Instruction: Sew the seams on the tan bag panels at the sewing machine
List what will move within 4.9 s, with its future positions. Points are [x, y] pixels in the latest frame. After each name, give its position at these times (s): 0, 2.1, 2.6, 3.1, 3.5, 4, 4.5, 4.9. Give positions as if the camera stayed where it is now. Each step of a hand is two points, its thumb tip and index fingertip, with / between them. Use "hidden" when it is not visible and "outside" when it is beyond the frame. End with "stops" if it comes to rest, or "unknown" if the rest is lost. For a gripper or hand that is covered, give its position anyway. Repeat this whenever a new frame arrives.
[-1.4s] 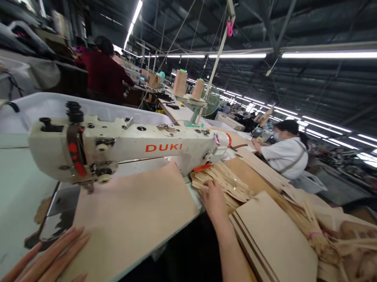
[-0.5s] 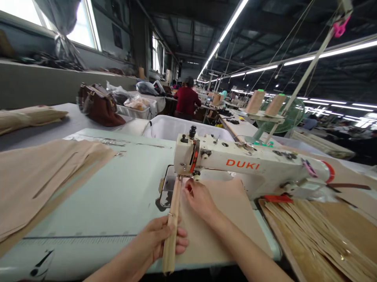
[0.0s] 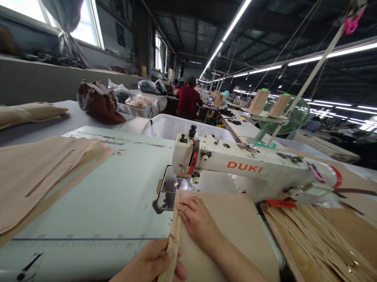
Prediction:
plain tan rectangular panel: [227, 235] [227, 235] [227, 235] [227, 235] [227, 235] [238, 246] [228, 233] [220, 238]
tan zipper strip: [174, 237] [175, 238] [175, 240] [173, 241] [177, 235] [181, 233] [178, 229] [175, 240]
tan panel with zipper slot: [41, 176] hidden outside outside [135, 257] [139, 249] [138, 241] [133, 242]
right hand: [181, 213]/[175, 206] [181, 211]/[176, 202] [182, 211]/[176, 202] [180, 213]/[176, 201] [180, 219]/[177, 201] [181, 226]/[172, 215] [183, 224]/[173, 209] [182, 221]/[174, 206]

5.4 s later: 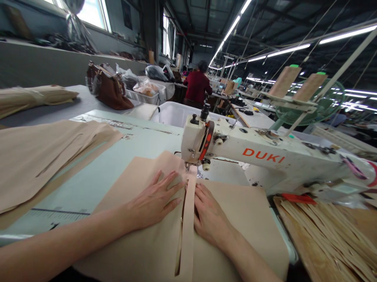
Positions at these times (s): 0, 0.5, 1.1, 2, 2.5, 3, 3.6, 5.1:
plain tan rectangular panel: [232, 226] [231, 210] [230, 204] [244, 233] [238, 227] [236, 229] [236, 225] [232, 204]
tan zipper strip: [182, 222] [186, 210] [185, 205] [190, 222] [186, 225] [185, 227] [185, 222] [185, 201]
tan panel with zipper slot: [143, 221] [150, 205] [150, 195] [137, 241] [129, 239] [131, 231] [135, 228] [147, 197]
left hand: [179, 199]/[187, 184] [183, 199]/[189, 178] [182, 197]/[190, 176] outside/[186, 265] [165, 247]/[183, 221] [162, 252]/[181, 233] outside/[183, 271] unknown
right hand: [192, 204]/[183, 192] [193, 187]/[188, 175] [193, 184]/[188, 172] [209, 269]/[192, 281] [201, 250]/[185, 240] [188, 262]/[178, 259] [189, 268]/[184, 277] [191, 209]/[182, 198]

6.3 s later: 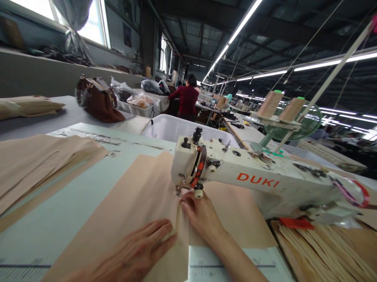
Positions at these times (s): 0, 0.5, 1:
tan zipper strip: [178, 213] [178, 211] [178, 204]
tan panel with zipper slot: [134, 213] [135, 213] [140, 202]
left hand: outside/[179, 239] outside/[177, 242] [166, 276]/[182, 220]
right hand: [185, 203]/[181, 201] [185, 191]/[184, 187] [186, 210]/[175, 203]

